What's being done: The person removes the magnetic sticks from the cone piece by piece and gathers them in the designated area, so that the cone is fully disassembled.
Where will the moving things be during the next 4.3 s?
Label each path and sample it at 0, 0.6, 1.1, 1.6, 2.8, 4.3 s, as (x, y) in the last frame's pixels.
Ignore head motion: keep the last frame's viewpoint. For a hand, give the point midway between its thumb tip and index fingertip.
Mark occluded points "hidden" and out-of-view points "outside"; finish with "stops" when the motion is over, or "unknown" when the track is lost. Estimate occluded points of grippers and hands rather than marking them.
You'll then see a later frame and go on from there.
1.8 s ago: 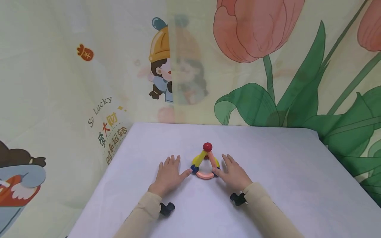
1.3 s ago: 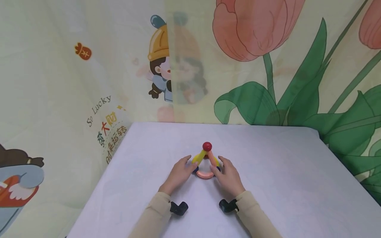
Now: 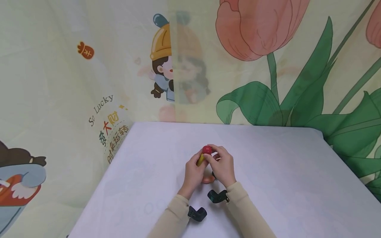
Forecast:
red magnetic ball: (207, 150) (207, 150) (214, 148) (230, 154) (235, 152) (235, 151)
right hand: (205, 150) (205, 150) (213, 147) (229, 154) (235, 152) (207, 156)

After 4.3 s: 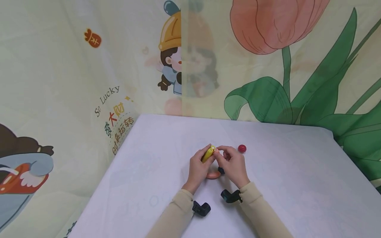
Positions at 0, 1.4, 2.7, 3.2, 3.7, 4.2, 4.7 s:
straight pink magnetic stick: (217, 153) (234, 170) (247, 166) (255, 165) (265, 164) (269, 159) (275, 157)
straight yellow magnetic stick: (208, 155) (214, 163) (214, 161) (213, 162) (209, 163) stops
blue magnetic ball: (221, 170) (221, 170) hidden hidden (213, 167) stops
magnetic ring of curved sticks and balls: (212, 166) (205, 162) stops
left hand: (213, 151) (218, 164) (216, 162) (215, 161) (207, 164) (200, 164) (199, 164)
right hand: (214, 152) (238, 172) (251, 168) (263, 166) (273, 166) (277, 161) (282, 159)

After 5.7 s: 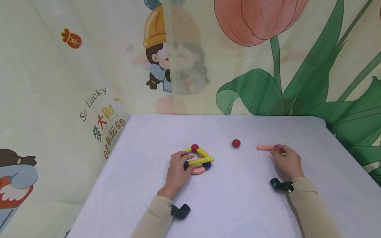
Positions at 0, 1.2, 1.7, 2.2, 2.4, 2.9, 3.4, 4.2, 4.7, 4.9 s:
straight yellow magnetic stick: (200, 161) (199, 163) (200, 163) (200, 164) (206, 159) (227, 154) (253, 159) (267, 157) stops
right hand: (273, 149) (206, 163) (206, 164) (207, 164) (213, 160) (235, 154) (263, 158) (277, 158) stops

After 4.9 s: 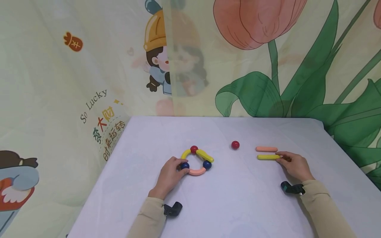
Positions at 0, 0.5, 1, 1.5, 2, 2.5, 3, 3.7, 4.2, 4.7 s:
straight yellow magnetic stick: (205, 155) (205, 155) (205, 155) (207, 157) (206, 160) (206, 159) (204, 163) stops
blue magnetic ball: (207, 165) (207, 165) (207, 165) (210, 166) (212, 168) (212, 168) (210, 171) (208, 174) stops
magnetic ring of curved sticks and balls: (195, 161) (195, 162) (195, 162) (197, 164) (198, 168) (198, 169) (196, 172) (195, 175) stops
right hand: (278, 158) (278, 157) (282, 156) (251, 158) (219, 164) (213, 163) (210, 167) stops

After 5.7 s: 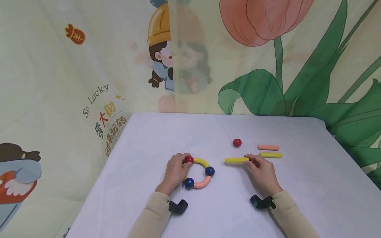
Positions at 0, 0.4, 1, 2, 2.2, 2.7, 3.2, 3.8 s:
straight yellow magnetic stick: (236, 160) (253, 161) (263, 162) (274, 163) (274, 163) (271, 162) stops
right hand: (245, 161) (262, 160) (272, 162) (282, 164) (282, 164) (285, 162) (263, 159) (213, 172)

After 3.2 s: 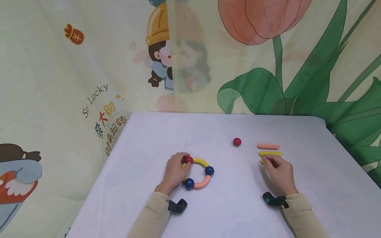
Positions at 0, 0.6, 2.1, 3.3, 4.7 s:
blue magnetic ball: (210, 171) (210, 170) (210, 168) (222, 150) (217, 138)
right hand: (263, 158) (213, 171) (207, 169) (220, 151) (217, 139)

